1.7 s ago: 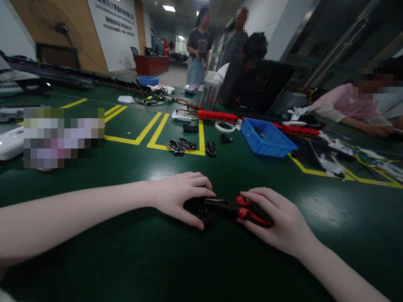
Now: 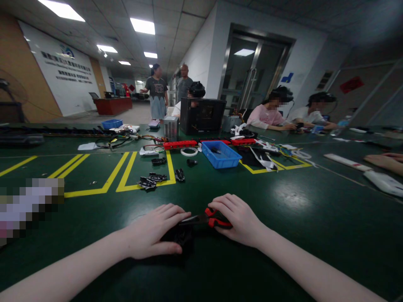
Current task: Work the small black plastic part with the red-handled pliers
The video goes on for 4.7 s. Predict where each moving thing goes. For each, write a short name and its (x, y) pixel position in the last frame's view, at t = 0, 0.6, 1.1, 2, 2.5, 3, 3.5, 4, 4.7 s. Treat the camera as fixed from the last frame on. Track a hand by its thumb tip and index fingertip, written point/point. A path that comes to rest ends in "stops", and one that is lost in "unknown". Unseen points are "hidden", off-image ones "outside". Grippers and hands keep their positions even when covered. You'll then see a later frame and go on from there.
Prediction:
left hand: (183, 251)/(194, 214) (181, 253)/(194, 217) (181, 249)/(193, 208) (180, 246)/(190, 211) (181, 248)/(187, 222) stops
right hand: (215, 223)/(208, 206) (216, 217)/(211, 201) (207, 232)/(206, 208) (203, 228)/(207, 212) stops

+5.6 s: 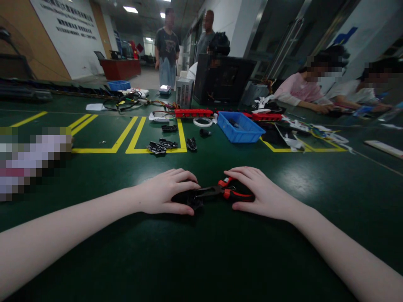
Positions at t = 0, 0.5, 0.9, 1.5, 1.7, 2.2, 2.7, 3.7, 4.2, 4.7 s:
right hand: (231, 204)/(224, 173) (233, 196)/(234, 175) (232, 196)/(234, 174) (230, 198)/(233, 178) (230, 198)/(234, 179) (231, 195)/(233, 174) stops

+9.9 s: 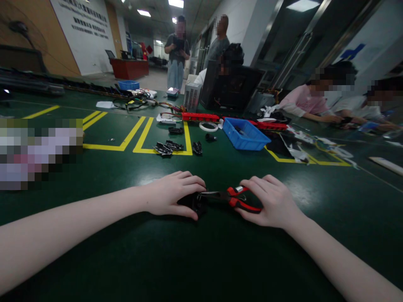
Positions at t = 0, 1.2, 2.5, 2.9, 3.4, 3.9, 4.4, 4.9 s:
left hand: (198, 220)/(208, 195) (197, 216)/(208, 194) (198, 215)/(208, 193) (197, 218)/(208, 193) (195, 219)/(206, 194) (196, 220)/(206, 194) (197, 217)/(208, 194) (199, 209)/(209, 188)

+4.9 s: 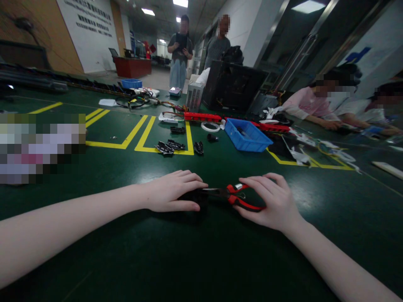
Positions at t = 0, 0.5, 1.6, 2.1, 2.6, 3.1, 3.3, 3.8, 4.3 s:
left hand: (200, 209)/(210, 188) (198, 214)/(210, 189) (197, 218)/(211, 189) (195, 216)/(209, 190) (196, 218)/(208, 191) (197, 215)/(207, 190) stops

